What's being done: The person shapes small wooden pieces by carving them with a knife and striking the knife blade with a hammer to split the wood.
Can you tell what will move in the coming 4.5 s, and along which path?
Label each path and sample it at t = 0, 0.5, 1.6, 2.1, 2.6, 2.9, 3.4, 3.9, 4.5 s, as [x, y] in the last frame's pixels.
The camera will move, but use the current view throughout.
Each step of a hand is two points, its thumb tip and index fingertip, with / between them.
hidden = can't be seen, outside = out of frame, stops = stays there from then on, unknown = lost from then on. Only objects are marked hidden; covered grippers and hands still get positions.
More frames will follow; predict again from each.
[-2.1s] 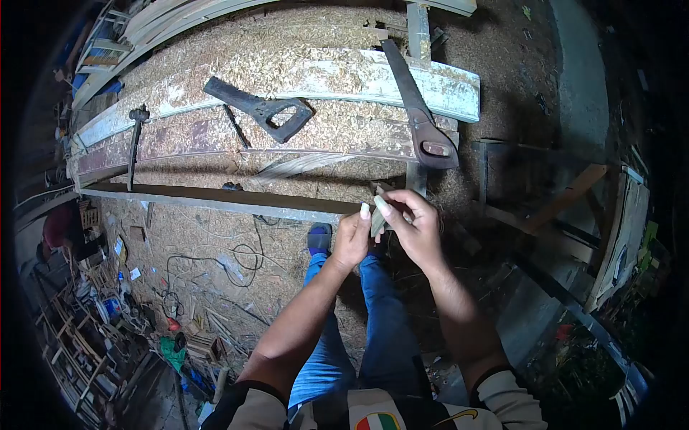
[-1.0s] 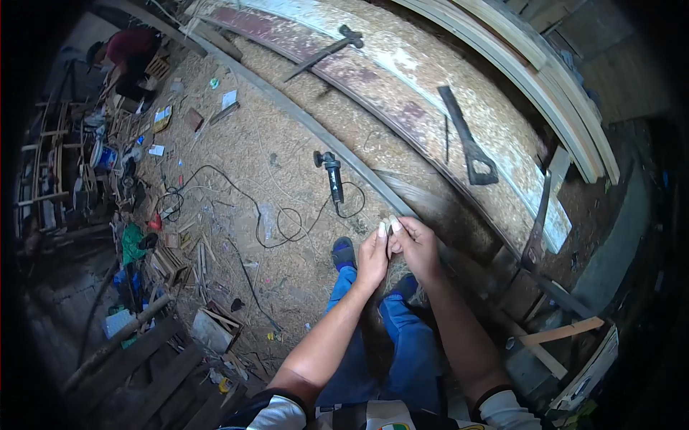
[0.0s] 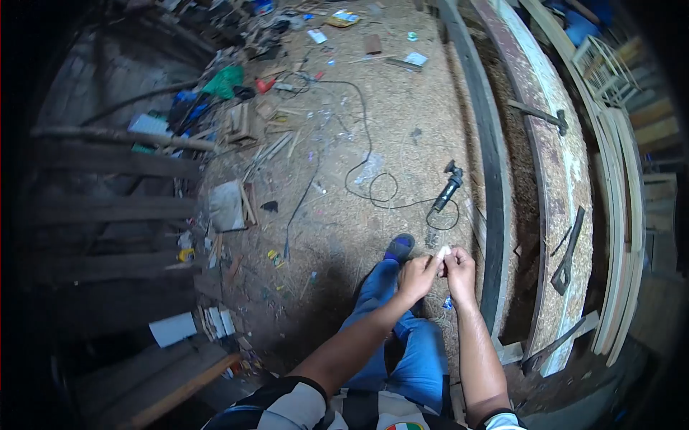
small pale wooden stick: [441, 258] [393, 305] [207, 326] [187, 342] [189, 350] [178, 347] [174, 342] [172, 342] [175, 335]
left hand: [441, 254]/[438, 268] [386, 299]/[390, 308] [193, 312]/[205, 319] [172, 334]/[182, 332] [174, 340]/[179, 335] [167, 344]/[172, 338] [172, 341]/[175, 337] [161, 336]/[164, 329] [164, 328]/[167, 322]
right hand: [446, 250]/[442, 259] [397, 293]/[391, 303] [215, 328]/[222, 329] [194, 353]/[197, 348] [193, 359]/[202, 358] [186, 358]/[198, 361] [175, 351]/[191, 353] [173, 350]/[188, 352] [178, 346]/[191, 345]

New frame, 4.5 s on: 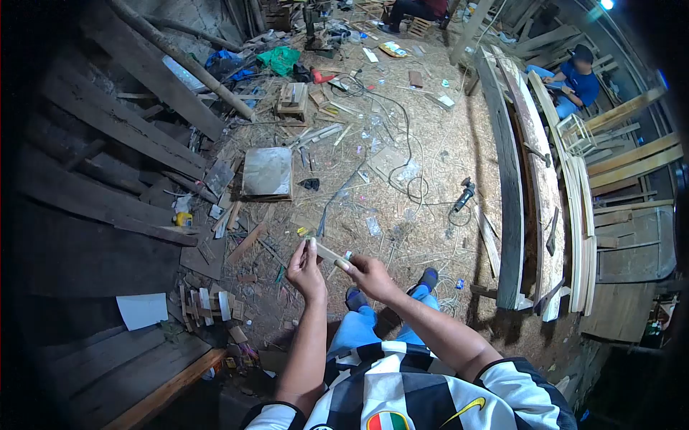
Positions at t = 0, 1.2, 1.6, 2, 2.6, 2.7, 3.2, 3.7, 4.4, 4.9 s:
small pale wooden stick: [328, 254] [384, 242] [407, 240] [441, 229] [376, 215] [358, 211] [287, 190] [267, 161] [282, 79] [283, 60]
left hand: [311, 243]/[306, 238] [392, 245]/[388, 246] [413, 240]/[410, 243] [432, 214]/[431, 219] [385, 212]/[385, 216] [356, 202]/[358, 212] [277, 177]/[273, 180] [258, 154]/[258, 155] [278, 76]/[274, 75] [287, 68]/[285, 61]
right hand: [341, 265]/[349, 267] [389, 260]/[396, 260] [412, 260]/[421, 260] [446, 245]/[454, 248] [391, 230]/[398, 224] [371, 228]/[378, 224] [302, 199]/[304, 201] [280, 168]/[285, 176] [295, 79]/[298, 89] [290, 57]/[287, 51]

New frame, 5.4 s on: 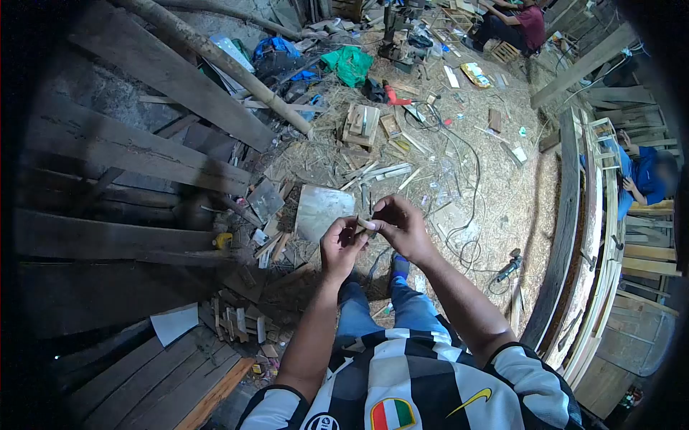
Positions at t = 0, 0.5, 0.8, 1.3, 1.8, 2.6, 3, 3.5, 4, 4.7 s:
small pale wooden stick: [363, 227] [324, 226] [319, 225] [313, 225] [340, 227] [342, 231] [318, 233] [311, 230] [301, 221] [470, 258]
left hand: [365, 233]/[360, 220] [327, 240]/[324, 230] [318, 245]/[317, 236] [318, 230]/[313, 228] [344, 236]/[342, 223] [349, 235]/[342, 222] [322, 237]/[319, 226] [314, 234]/[311, 226] [275, 212]/[280, 213] [459, 245]/[456, 240]
right hand: [369, 224]/[376, 210] [327, 223]/[331, 213] [319, 215]/[323, 209] [312, 228]/[316, 218] [337, 230]/[344, 221] [344, 237]/[349, 224] [318, 238]/[323, 224] [310, 238]/[316, 223] [325, 222]/[326, 222] [491, 266]/[482, 270]

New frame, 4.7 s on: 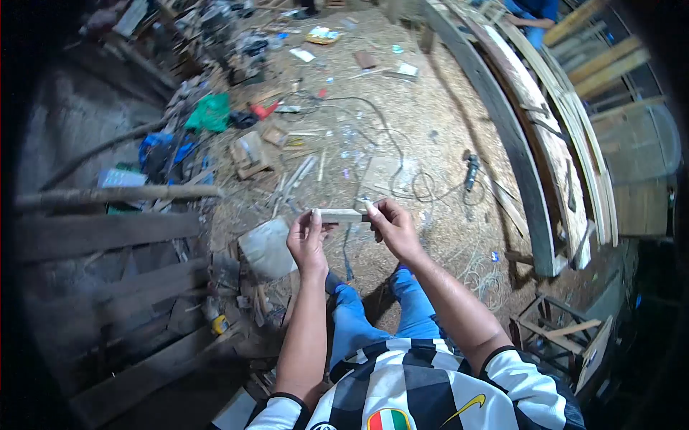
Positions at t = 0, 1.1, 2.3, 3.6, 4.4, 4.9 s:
small pale wooden stick: [340, 216] [547, 175] [562, 134] [583, 199] [573, 266] [568, 267]
long dark knife: [547, 128] [547, 128] [547, 128] [576, 230] [556, 292] [560, 281]
left hand: [315, 215]/[315, 210] [548, 166]/[545, 166] [565, 135]/[563, 133] [585, 200]/[584, 196] [574, 269]/[575, 265] [568, 270]/[569, 265]
right hand: [370, 207]/[370, 217] [558, 184]/[551, 186] [565, 135]/[567, 132] [579, 234]/[575, 239] [562, 299]/[559, 302] [567, 297]/[564, 298]

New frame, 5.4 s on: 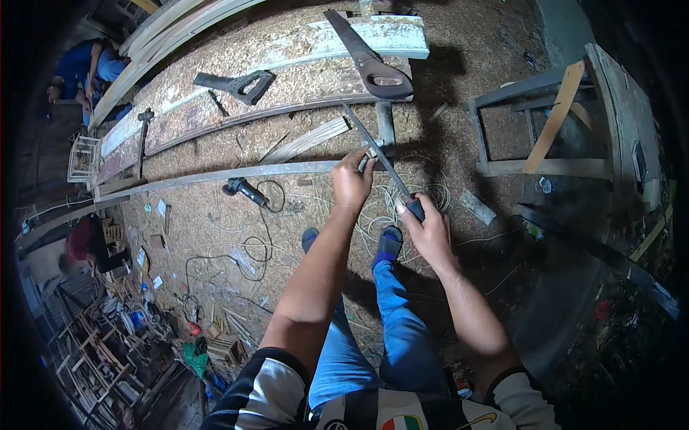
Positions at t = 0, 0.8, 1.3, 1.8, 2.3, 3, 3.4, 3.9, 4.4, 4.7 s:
small pale wooden stick: [367, 158] [351, 156] [360, 155] [372, 152] [373, 152] [368, 153] [369, 146] stops
long dark knife: [382, 159] [375, 155] [375, 155] [377, 160] [376, 159] [375, 156] [377, 155] [370, 159] [398, 160] [401, 168]
left hand: [371, 160]/[367, 148] [370, 158]/[365, 146] [369, 159]/[365, 148] [370, 160]/[365, 149] [371, 161]/[365, 150] [369, 160]/[367, 149] [351, 160]/[338, 146] outside [413, 69]/[412, 40] [411, 98]/[400, 65]
right hand: [401, 209]/[411, 201] [393, 206]/[403, 200] [394, 208]/[407, 197] [392, 210]/[407, 195] [392, 208]/[405, 197] [392, 207]/[409, 198] [392, 208]/[408, 197] [387, 210]/[404, 201] [405, 199]/[417, 197] [403, 205]/[415, 204]

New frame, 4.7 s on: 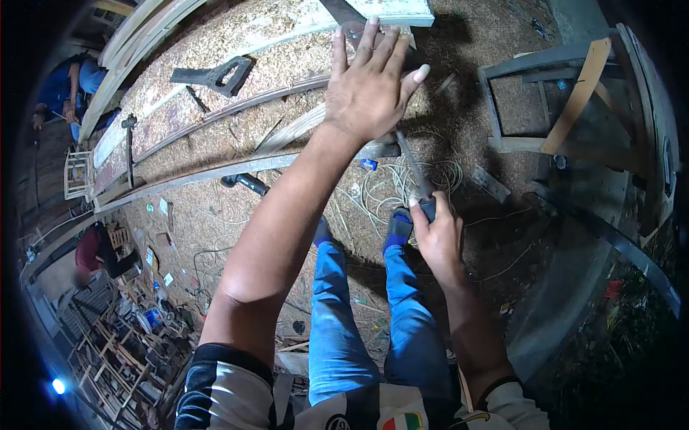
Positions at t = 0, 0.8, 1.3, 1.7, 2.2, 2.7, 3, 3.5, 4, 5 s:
small pale wooden stick: [367, 151] [367, 151] [382, 139] [368, 139] [372, 134] [351, 102] [294, 48] hidden hidden hidden
long dark knife: [410, 159] [384, 145] [387, 143] [368, 144] [364, 132] [322, 124] [273, 151] [198, 179] [153, 214] [151, 183]
ball-peen hammer: [129, 146] [129, 146] [129, 146] [129, 146] [129, 146] [129, 146] [129, 146] [129, 146] [129, 146] [142, 110]
left hand: [420, 75]/[403, 34] [401, 208]/[400, 225] [376, 209]/[370, 229] [342, 201]/[331, 218] [322, 179]/[317, 198] [320, 186]/[314, 209] [280, 203]/[288, 219] [210, 217]/[219, 228] [164, 235]/[172, 240] [159, 217]/[166, 225]
right hand: [414, 203]/[428, 201] [386, 233]/[408, 206] [381, 150]/[385, 121] [369, 142]/[375, 134] [369, 143]/[375, 135] [354, 126]/[367, 117] [310, 68]/[323, 63] [193, 141]/[194, 124] [138, 175]/[142, 173] [140, 155]/[142, 144]

